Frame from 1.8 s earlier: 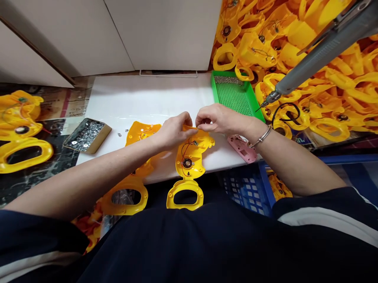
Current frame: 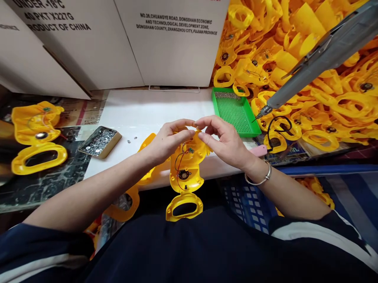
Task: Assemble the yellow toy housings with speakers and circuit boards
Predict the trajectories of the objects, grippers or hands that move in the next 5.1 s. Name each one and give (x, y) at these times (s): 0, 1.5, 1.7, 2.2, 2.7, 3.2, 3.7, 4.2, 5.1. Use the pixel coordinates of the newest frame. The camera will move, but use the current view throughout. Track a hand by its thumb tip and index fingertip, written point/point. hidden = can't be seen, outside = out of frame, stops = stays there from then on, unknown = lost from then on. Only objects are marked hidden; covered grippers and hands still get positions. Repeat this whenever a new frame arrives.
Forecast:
yellow toy housing with loop handle: (187, 174) (184, 173) (183, 171) (185, 170) (199, 157) (197, 157) (211, 149) (212, 145) (180, 155)
yellow toy housing with loop handle: (139, 177) (139, 177) (139, 177) (139, 177) (139, 177) (139, 177) (139, 177) (139, 177) (166, 162)
left hand: (197, 131)/(199, 126) (192, 130)/(199, 133) (187, 119)/(196, 127) (185, 116)/(195, 124) (184, 124)/(181, 110) (187, 125)/(189, 128) (190, 188)/(184, 190) (136, 163)/(133, 138) (168, 151)/(156, 130)
right hand: (200, 133)/(195, 128) (188, 137)/(188, 131) (200, 133)/(199, 122) (194, 173)/(191, 165) (198, 176)/(200, 179) (199, 174)/(202, 181) (208, 164)/(211, 167) (209, 161)/(211, 165) (185, 174)/(181, 173)

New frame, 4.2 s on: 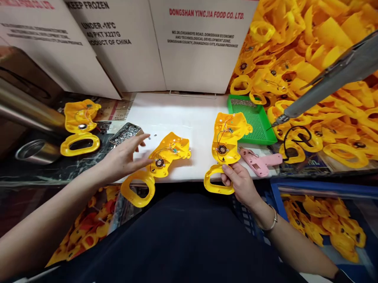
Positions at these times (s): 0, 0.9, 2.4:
yellow toy housing with loop handle: (225, 149) (195, 155) (221, 162)
yellow toy housing with loop handle: (159, 164) (182, 159) (207, 148)
left hand: (155, 158)/(153, 136) (185, 150)/(175, 131) (130, 88)/(147, 122)
right hand: (221, 163)/(222, 168) (199, 172)/(193, 172) (226, 181)/(219, 177)

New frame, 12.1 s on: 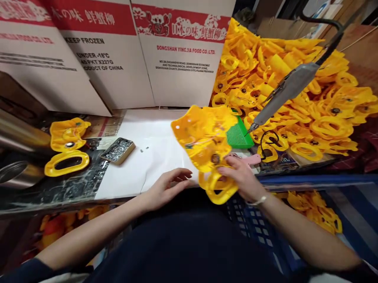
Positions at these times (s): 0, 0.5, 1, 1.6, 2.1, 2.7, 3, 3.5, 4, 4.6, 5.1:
yellow toy housing with loop handle: (207, 153) (179, 157) (205, 156) (200, 160) stops
yellow toy housing with loop handle: (217, 140) (177, 160) (159, 157) stops
small round black speaker: (216, 159) (184, 159) (208, 158) (204, 161) (201, 161) (196, 160) (202, 153) (196, 160) (195, 161) (195, 160) (197, 157)
small circuit board with wires: hidden hidden hidden hidden hidden hidden hidden (191, 146) (189, 146) (193, 142) (196, 138)
left hand: (189, 181)/(193, 175) (173, 171)/(166, 154) (147, 177)/(145, 166) (188, 162)/(188, 151) (204, 155)/(200, 147) (202, 154)/(201, 150) (203, 154)/(203, 156) (187, 148)/(186, 149) (186, 148)/(184, 150) (190, 158)/(197, 144) (190, 158)/(198, 143)
right hand: (217, 169)/(218, 167) (187, 163)/(191, 168) (209, 160)/(213, 168) (203, 155)/(205, 156) (202, 161)/(196, 159) (204, 164)/(198, 158) (206, 152)/(204, 153) (198, 157)/(198, 158) (196, 157)/(195, 158) stops

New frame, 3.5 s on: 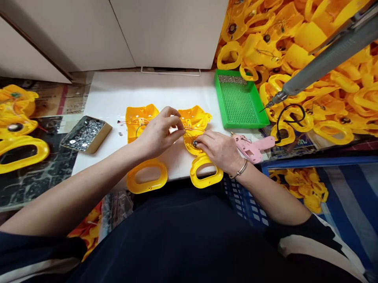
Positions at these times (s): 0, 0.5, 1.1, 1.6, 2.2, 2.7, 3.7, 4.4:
yellow toy housing with loop handle: (198, 144) (198, 144) (197, 144) (197, 143) (205, 137) stops
small round black speaker: (196, 144) (194, 144) (194, 143) (197, 140) (200, 137) (202, 140) stops
small round black speaker: (145, 144) (145, 144) (145, 144) (145, 144) (145, 144) (144, 141) (142, 132) (145, 140)
small circuit board with wires: (188, 128) (186, 128) (192, 122) (197, 117) stops
left hand: (183, 130)/(182, 132) (181, 131)/(179, 133) (188, 143)/(197, 124) (188, 143)/(199, 122) (129, 129)/(132, 126) (136, 132)/(140, 134) (140, 129)/(143, 132) (131, 132)/(131, 135)
right hand: (198, 142)/(198, 142) (195, 142)/(194, 142) (194, 142)/(195, 141) (194, 142)/(194, 140) (195, 134)/(198, 135) (140, 141)/(150, 138) (147, 134)/(143, 128) (146, 138)/(153, 137)

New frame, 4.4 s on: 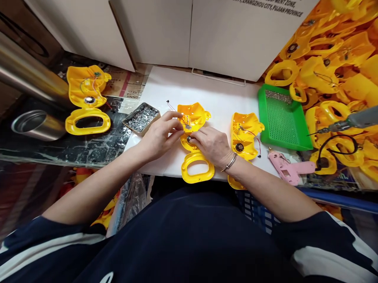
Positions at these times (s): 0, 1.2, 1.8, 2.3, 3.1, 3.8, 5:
yellow toy housing with loop handle: (243, 147) (243, 147) (243, 147) (245, 157) (252, 159) (240, 160) (241, 166)
gray electric screwdriver: (360, 120) (360, 120) (360, 120) (360, 120) (360, 120) (360, 120) outside
small circuit board with wires: (241, 128) (241, 128) (251, 131) (238, 136) (241, 135) (250, 137) (250, 146)
left hand: (182, 130)/(180, 133) (208, 135)/(206, 135) (258, 134)/(254, 138) (245, 129)/(247, 132) (254, 137)/(245, 141) (254, 137)/(250, 140) (254, 143)/(246, 146)
right hand: (190, 138)/(193, 138) (258, 142)/(254, 143) (283, 132)/(264, 140) (247, 153)/(242, 153) (248, 132)/(244, 135) outside (364, 126)/(346, 123)

